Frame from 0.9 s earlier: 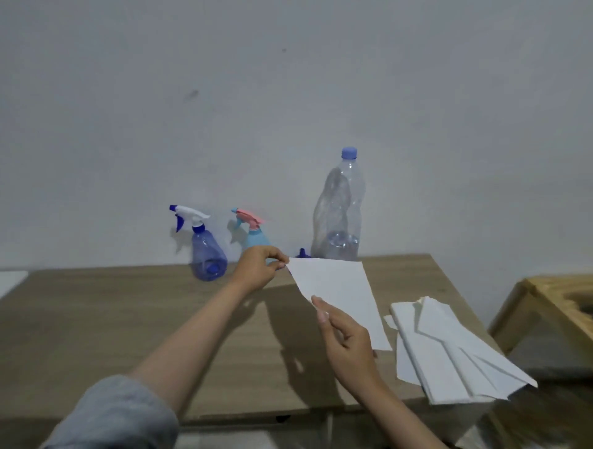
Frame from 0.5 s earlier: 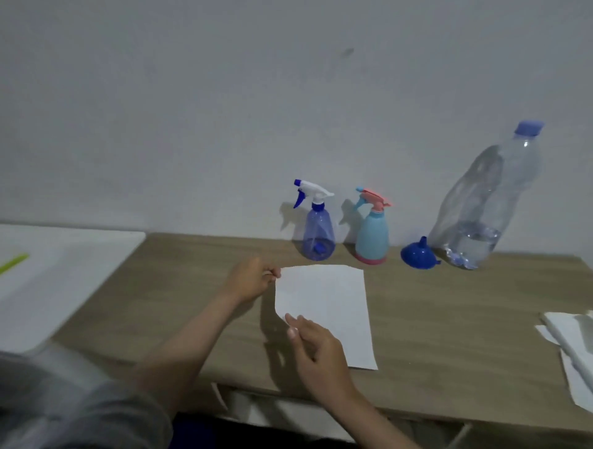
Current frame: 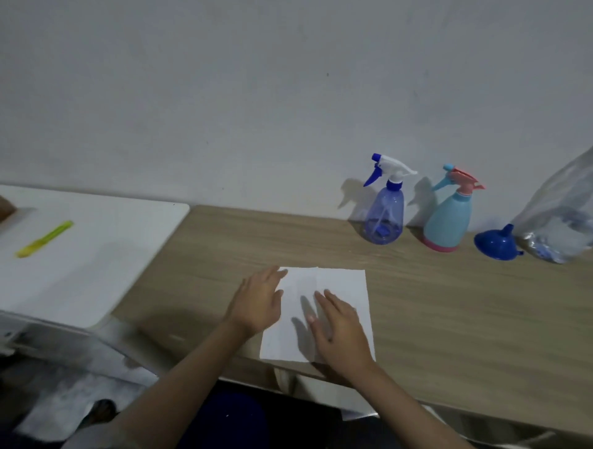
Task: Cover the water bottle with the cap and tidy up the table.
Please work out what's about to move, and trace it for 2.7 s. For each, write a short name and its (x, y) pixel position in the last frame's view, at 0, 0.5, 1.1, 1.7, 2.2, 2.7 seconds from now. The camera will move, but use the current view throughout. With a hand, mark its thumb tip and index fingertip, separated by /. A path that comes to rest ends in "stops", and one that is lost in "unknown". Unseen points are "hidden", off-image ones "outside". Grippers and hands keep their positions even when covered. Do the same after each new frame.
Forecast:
white paper towel sheet: (317, 314) (330, 313) (430, 312) (561, 351) (519, 387) (482, 408)
left hand: (279, 290)/(284, 269) (322, 323)/(314, 288) (427, 317)/(414, 285) (551, 357)/(543, 320) (505, 386)/(500, 348) (455, 417)/(473, 398)
right hand: (309, 315)/(314, 291) (329, 316)/(333, 287) (431, 316)/(433, 287) (575, 364)/(573, 332) (529, 394)/(538, 363) (485, 432)/(469, 407)

